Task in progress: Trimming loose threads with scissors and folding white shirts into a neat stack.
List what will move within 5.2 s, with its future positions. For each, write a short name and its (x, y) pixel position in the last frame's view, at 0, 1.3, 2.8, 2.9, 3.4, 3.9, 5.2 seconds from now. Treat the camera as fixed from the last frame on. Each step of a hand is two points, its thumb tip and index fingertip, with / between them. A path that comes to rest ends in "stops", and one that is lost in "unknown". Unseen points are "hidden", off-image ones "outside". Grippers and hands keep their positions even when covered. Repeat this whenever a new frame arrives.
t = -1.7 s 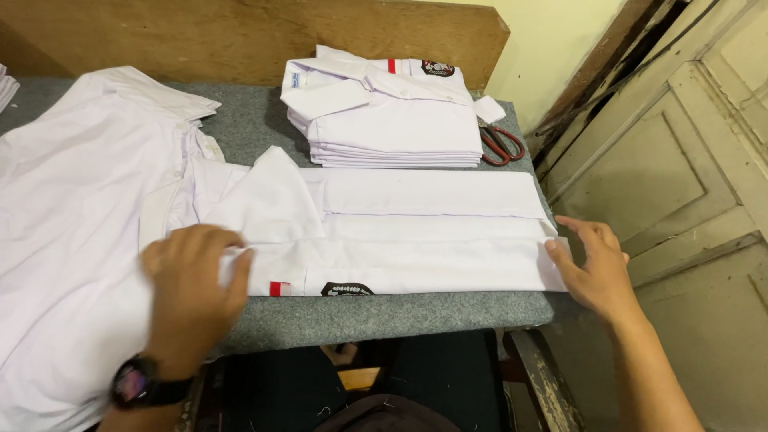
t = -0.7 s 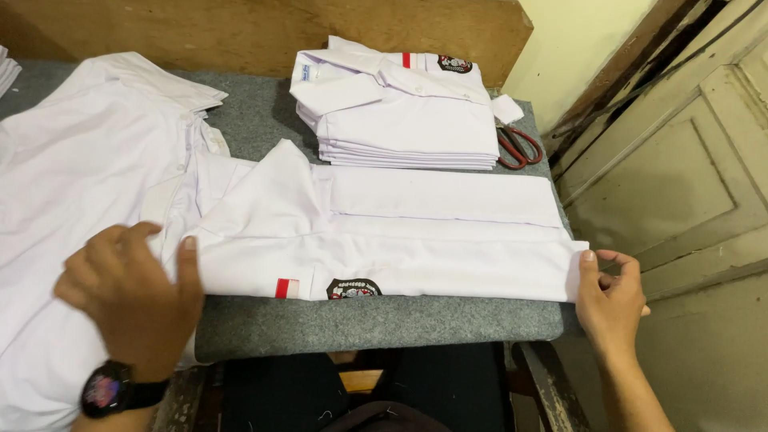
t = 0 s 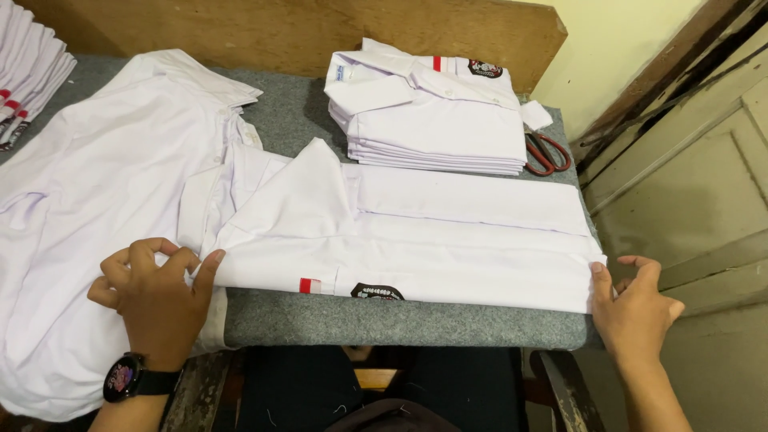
white shirt with black crest and red flag patch: (386, 230) (381, 226) (383, 236) (385, 235) (381, 243) (368, 245) (396, 235)
left hand: (218, 253)/(196, 276) (409, 358)/(417, 274) (413, 360)/(422, 275) (413, 361)/(421, 276) (206, 259)/(203, 255) (196, 258)/(208, 272) (342, 322)/(314, 254)
right hand: (599, 267)/(625, 266) (591, 259)/(589, 258) (607, 275)/(609, 293) (607, 276)/(626, 262) (371, 323)/(372, 259) (333, 310)/(333, 251) (319, 154)/(328, 163)

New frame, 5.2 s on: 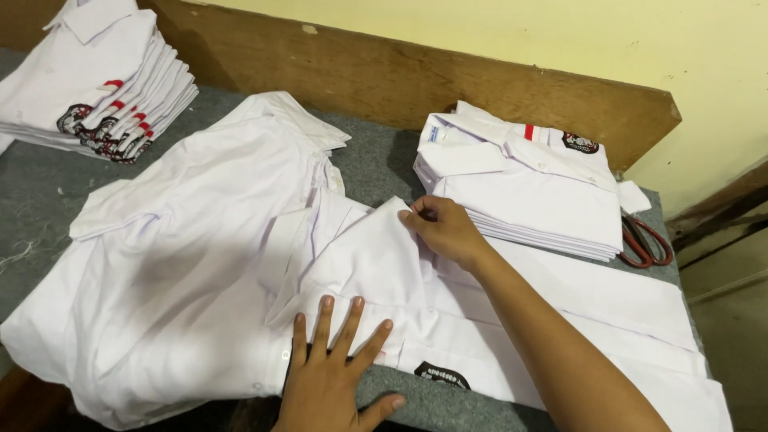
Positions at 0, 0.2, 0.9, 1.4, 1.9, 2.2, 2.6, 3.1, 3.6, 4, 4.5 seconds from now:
white shirt with black crest and red flag patch: (474, 314) (473, 306) (481, 300) (476, 298) (471, 298) (474, 297) (473, 297) (475, 300) (474, 299) stops
left hand: (404, 400)/(389, 321) (409, 394)/(391, 316) (412, 388)/(392, 313) (411, 387)/(393, 313) (412, 389)/(391, 311) (388, 322)/(350, 258) (389, 330)/(330, 264) (408, 324)/(385, 262) (409, 324)/(391, 262) (408, 322)/(390, 262) (404, 318)/(386, 269)
right hand: (403, 213)/(410, 222) (394, 235)/(403, 228) (418, 242)/(434, 251) (408, 238)/(402, 234) (412, 223)/(415, 189) (357, 277)/(347, 235) (367, 272)/(359, 227) (416, 234)/(426, 219) (384, 235)/(396, 200) (406, 242)/(435, 227) (413, 263)/(393, 239)

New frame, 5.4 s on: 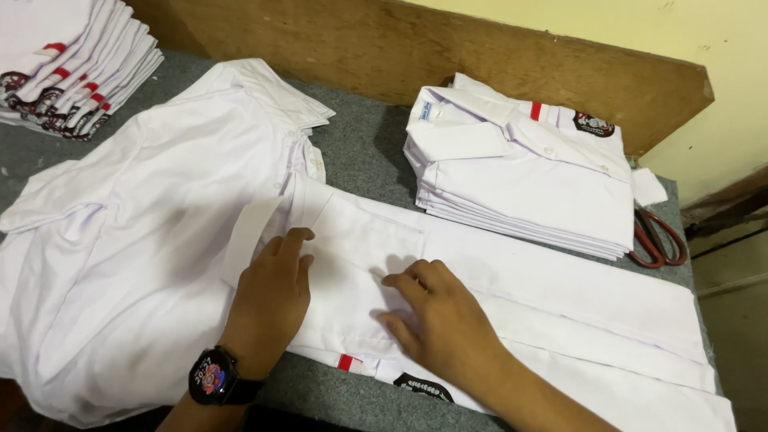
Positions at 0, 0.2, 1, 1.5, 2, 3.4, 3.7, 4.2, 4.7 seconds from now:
white shirt with black crest and red flag patch: (458, 307) (459, 306) (450, 305) (445, 308) (443, 308) (439, 309) (438, 313) (434, 316) (440, 323)
left hand: (305, 260)/(310, 239) (313, 269)/(316, 246) (374, 338)/(337, 250) (373, 339)/(336, 254) (372, 338)/(339, 257) (287, 283)/(287, 273) (253, 279)/(248, 266) (247, 309)/(231, 313) (234, 313)/(228, 324)
right hand: (381, 319)/(388, 278) (375, 326)/(390, 271) (389, 262)/(388, 253) (394, 263)/(391, 264) unknown

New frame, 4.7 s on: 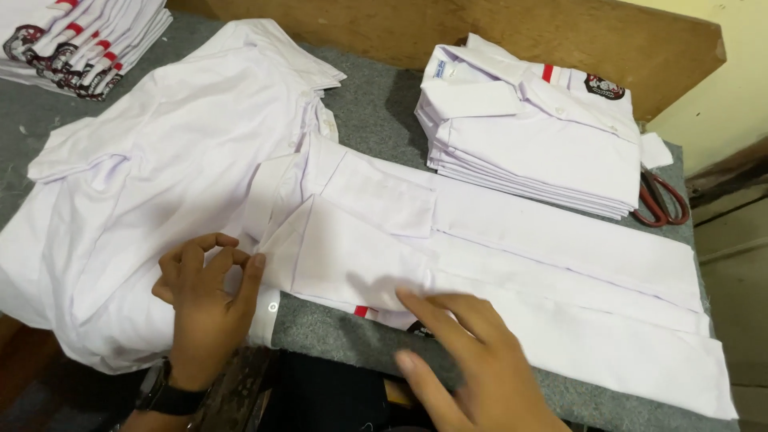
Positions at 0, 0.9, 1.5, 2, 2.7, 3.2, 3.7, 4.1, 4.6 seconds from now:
white shirt with black crest and red flag patch: (462, 266) (439, 251) (433, 245) (439, 247) (443, 260) (443, 259) (439, 252) (430, 239) (440, 238)
left hand: (262, 262)/(255, 274) (375, 290)/(364, 225) (364, 293)/(362, 245) (367, 285)/(360, 232) (374, 294)/(363, 232) (371, 295)/(361, 232) stops
right hand: (408, 360)/(398, 310) (523, 345)/(560, 282) (706, 329)/(706, 343) (739, 372)/(725, 375) (720, 375)/(749, 353) (702, 332)/(713, 367) (697, 330)/(705, 361) (717, 325)/(681, 344) (701, 313)/(727, 372)

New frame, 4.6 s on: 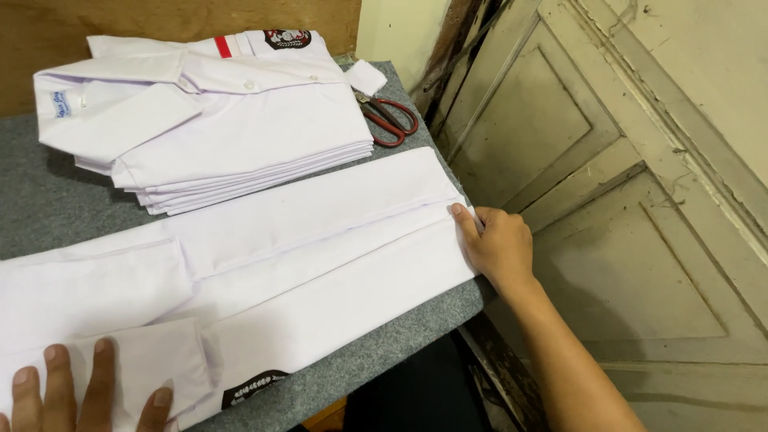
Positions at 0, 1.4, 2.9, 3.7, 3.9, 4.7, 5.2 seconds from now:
white shirt with black crest and red flag patch: (204, 295) (220, 291) (230, 302) (233, 291) (221, 301) (225, 297) (218, 301)
left hand: (169, 404)/(103, 348) (275, 304)/(235, 238) (146, 344)/(108, 353) (179, 312)/(135, 333) (199, 331)/(181, 305) (331, 428)/(263, 334) (319, 393)/(273, 314)
right hand: (457, 205)/(490, 239) (378, 238)/(380, 189) (418, 239)/(435, 230) (425, 232)/(442, 227) (417, 236)/(423, 194) (363, 293)/(390, 231) (447, 235)/(483, 207)

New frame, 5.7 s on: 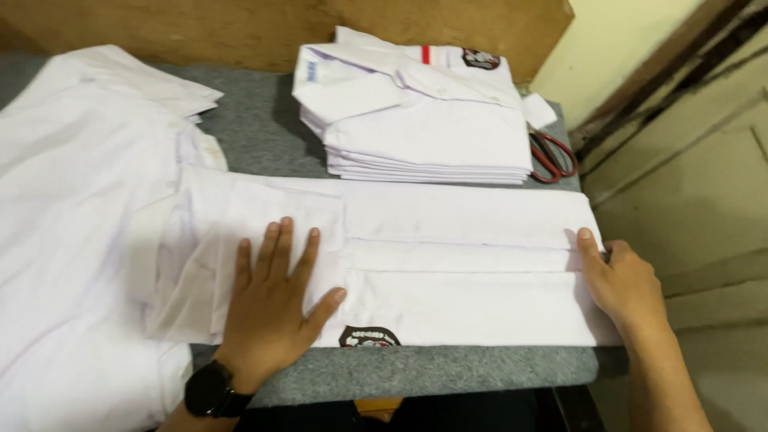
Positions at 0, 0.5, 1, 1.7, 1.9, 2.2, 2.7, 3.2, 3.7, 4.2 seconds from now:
white shirt with black crest and red flag patch: (366, 262) (372, 260) (378, 260) (436, 263) (497, 268) (487, 265) (400, 277) (396, 268) stops
left hand: (340, 292)/(316, 229) (279, 289)/(233, 228) (433, 280)/(416, 211) (462, 288)/(471, 231) (509, 294)/(516, 234) (532, 286)/(529, 238) (285, 195)/(332, 222) (329, 241)/(319, 254) (325, 253)/(314, 208) (338, 259)/(331, 234)
right hand: (584, 233)/(604, 255) (584, 226)/(585, 256) (593, 224)/(573, 233) (697, 198)/(677, 206) outside/(737, 192) (739, 155)/(717, 182) (356, 207)/(357, 201) (462, 350)/(445, 275) (506, 348)/(527, 331) (514, 342)/(524, 323)

